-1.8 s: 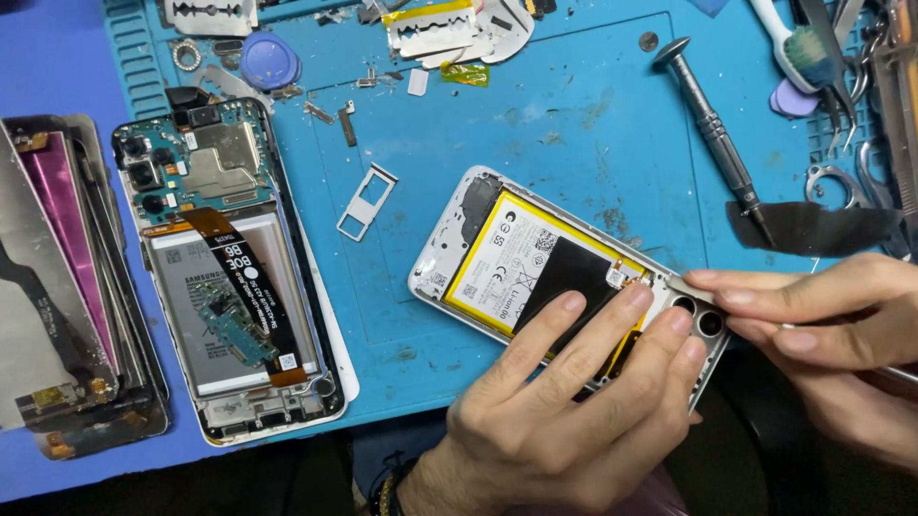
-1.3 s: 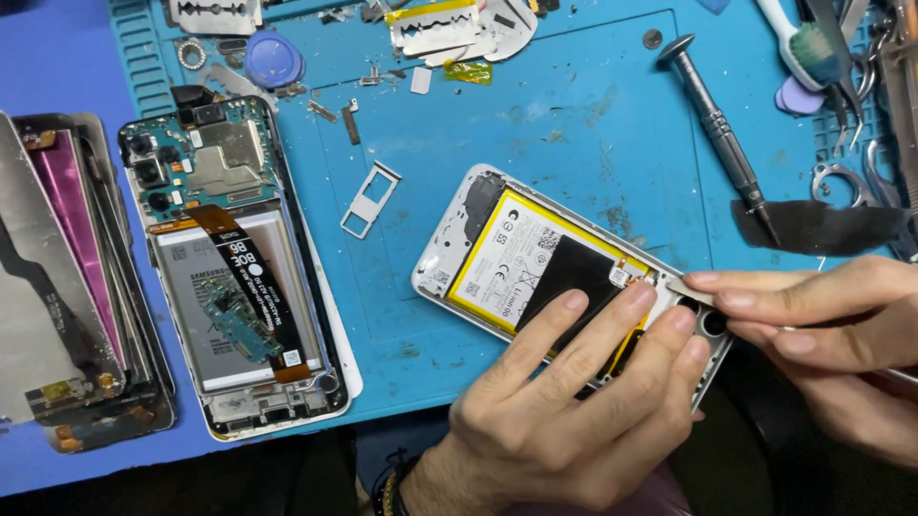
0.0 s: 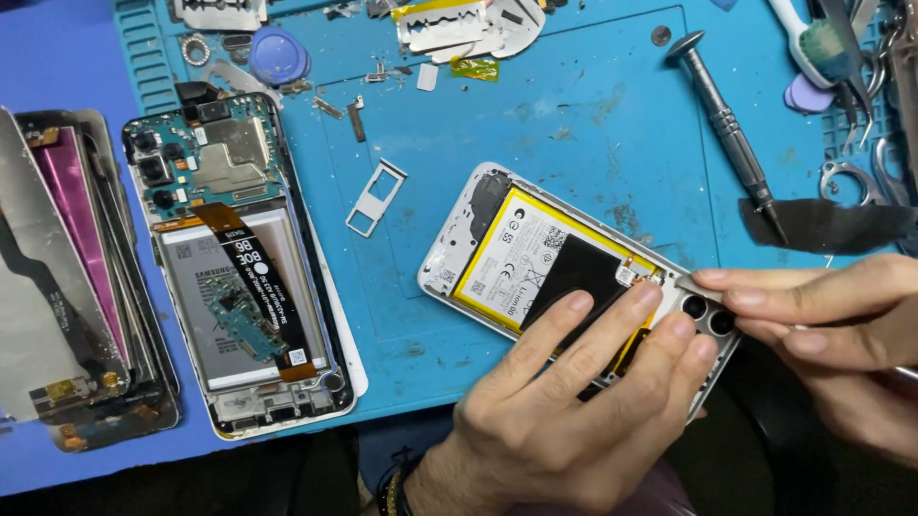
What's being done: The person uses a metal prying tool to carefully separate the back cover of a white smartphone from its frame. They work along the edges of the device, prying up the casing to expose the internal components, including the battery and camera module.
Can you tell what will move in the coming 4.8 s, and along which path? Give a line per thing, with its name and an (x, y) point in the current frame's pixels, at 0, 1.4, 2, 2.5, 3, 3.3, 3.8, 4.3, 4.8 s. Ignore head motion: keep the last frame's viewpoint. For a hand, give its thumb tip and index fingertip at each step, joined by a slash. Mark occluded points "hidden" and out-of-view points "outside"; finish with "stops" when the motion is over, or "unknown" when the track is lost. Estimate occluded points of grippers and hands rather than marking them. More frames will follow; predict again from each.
metal prying tool with flat blade: (793, 328) (796, 302) (774, 296) (776, 294) (779, 292) (789, 286) (785, 275) (790, 260) (788, 257)
left hand: (684, 360)/(711, 343) (667, 361)/(695, 343) (665, 367)/(694, 346) (662, 367)/(696, 346) (664, 362)/(694, 346) (663, 363)/(693, 344) (666, 369)/(697, 347) stops
right hand: (764, 323)/(739, 315) (812, 276)/(766, 280) (782, 285)/(746, 284) (786, 271)/(757, 275) (788, 273)/(790, 258) (785, 264)/(762, 264) (777, 254)/(807, 226) (755, 257)/(793, 219) (758, 255)/(797, 216)

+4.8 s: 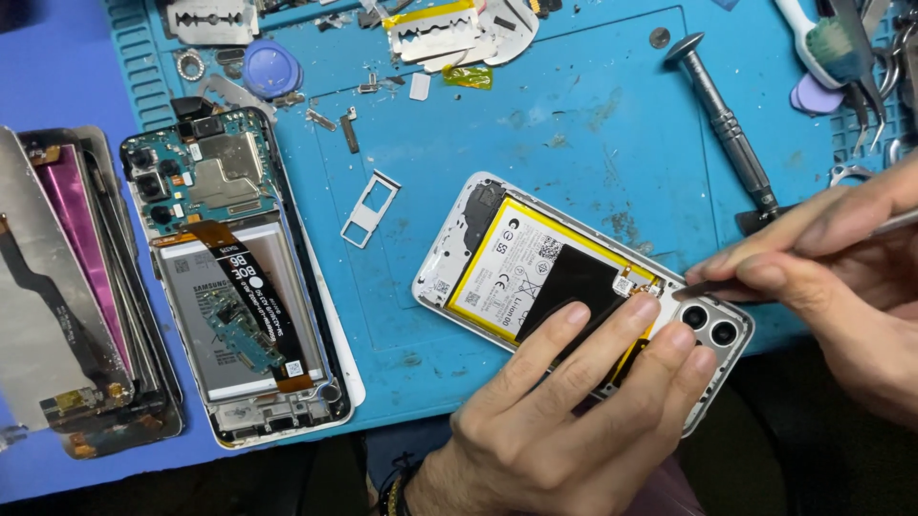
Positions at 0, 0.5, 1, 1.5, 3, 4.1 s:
metal prying tool with flat blade: (803, 258) (807, 253) (839, 268) (779, 352) (835, 264) (871, 259)
left hand: (677, 373)/(712, 352) (678, 375)/(711, 357) (649, 414)/(666, 429) (666, 379)/(688, 365) (643, 407)/(654, 430) (720, 358)/(740, 342)
right hand: (772, 256)/(813, 216) (769, 249)/(795, 218) (831, 241)/(789, 254) (748, 369)/(760, 348) (820, 281)/(863, 273) (901, 269)/(854, 288)

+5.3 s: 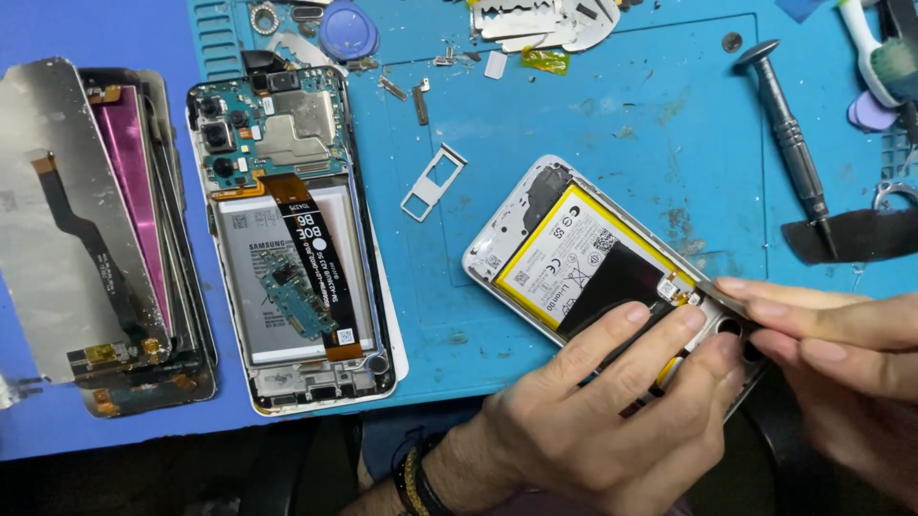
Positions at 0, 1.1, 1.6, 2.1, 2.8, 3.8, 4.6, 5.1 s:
metal prying tool with flat blade: (789, 344) (780, 351) (775, 354) (782, 352) (803, 362) (802, 369) (802, 398) (775, 351)
right hand: (739, 325)/(740, 316) (756, 378)/(801, 369) (720, 330)/(731, 295) (765, 377)/(771, 361) (778, 361)/(809, 380) (728, 334)/(767, 338) (738, 341)/(761, 356) (735, 343)/(739, 335)

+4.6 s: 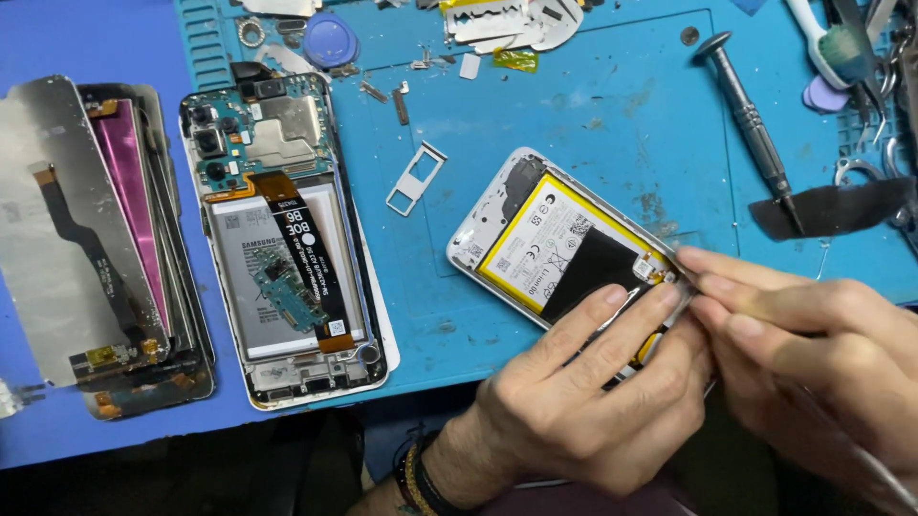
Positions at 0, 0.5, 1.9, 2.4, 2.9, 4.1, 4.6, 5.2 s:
white smartphone with yellow-edged battery: (590, 280) (600, 281) (589, 280) (590, 280) (590, 281) (626, 292) (647, 288) (639, 286)
metal prying tool with flat blade: (782, 377) (759, 336) hidden hidden (751, 324) (741, 329) (724, 327) (701, 324)
left hand: (699, 352)/(711, 343) (697, 362)/(716, 345) (691, 356)/(707, 344) (693, 357)/(707, 345) (692, 352)/(708, 344) (654, 289)/(678, 281) (660, 285)/(688, 275) (662, 282)/(686, 273)
right hand: (720, 327)/(741, 339) (720, 331)/(724, 323) unknown

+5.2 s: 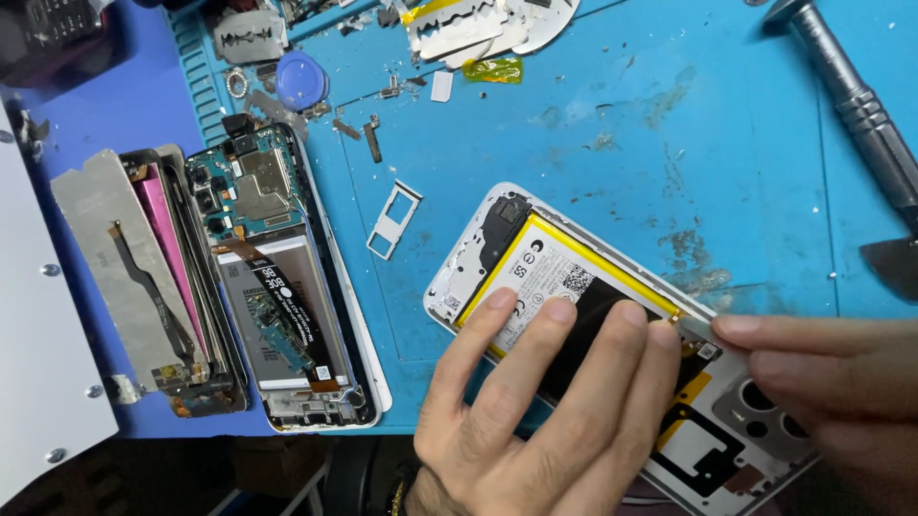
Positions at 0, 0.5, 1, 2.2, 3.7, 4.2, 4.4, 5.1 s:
white smartphone with yellow-edged battery: (617, 344) (615, 355) (621, 359) (627, 365) (597, 369) stops
metal prying tool with flat blade: (789, 371) (774, 389) (784, 394) (834, 383) (890, 387) (859, 391) (857, 381) (884, 368)
left hand: (655, 339)/(674, 336) (660, 351)/(677, 349) (663, 354)/(682, 348) (681, 362)/(682, 344) (629, 344)/(649, 352) (634, 354)/(655, 344) stops
right hand: (810, 414)/(762, 369) (770, 463)/(785, 438) (763, 446)/(764, 434) (855, 406)/(814, 365) (905, 389)/(850, 362) (887, 409)/(886, 385) (854, 387)/(846, 354) (867, 367)/(816, 329)

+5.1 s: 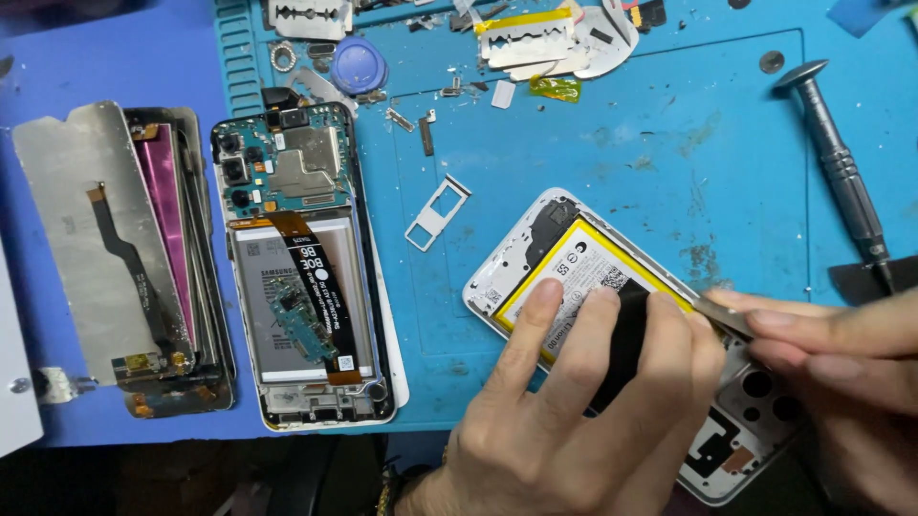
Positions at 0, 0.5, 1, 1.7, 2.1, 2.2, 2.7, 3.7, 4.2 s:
white smartphone with yellow-edged battery: (634, 341) (647, 364) (629, 311) (637, 317) (653, 334) (687, 361) (636, 349) (636, 334) (645, 340)
metal prying tool with flat blade: (810, 361) (836, 364) (761, 274) (764, 273) (802, 308) (907, 373) (895, 393) (889, 412) (913, 376)
left hand: (669, 334)/(704, 318) (683, 339)/(718, 332) (675, 307)/(707, 312) (675, 308)/(726, 320) (716, 318)/(739, 335) (717, 346)/(761, 350) (689, 363)/(714, 322) (681, 343)/(712, 311) (691, 349)/(713, 322)
right hand: (797, 361)/(760, 329) (777, 361)/(832, 365) (760, 270)/(723, 266) (771, 271)/(741, 282) (786, 311)/(786, 315) (798, 354)/(864, 386) (780, 363)/(887, 375) (835, 390)/(904, 405) (836, 357)/(872, 349)

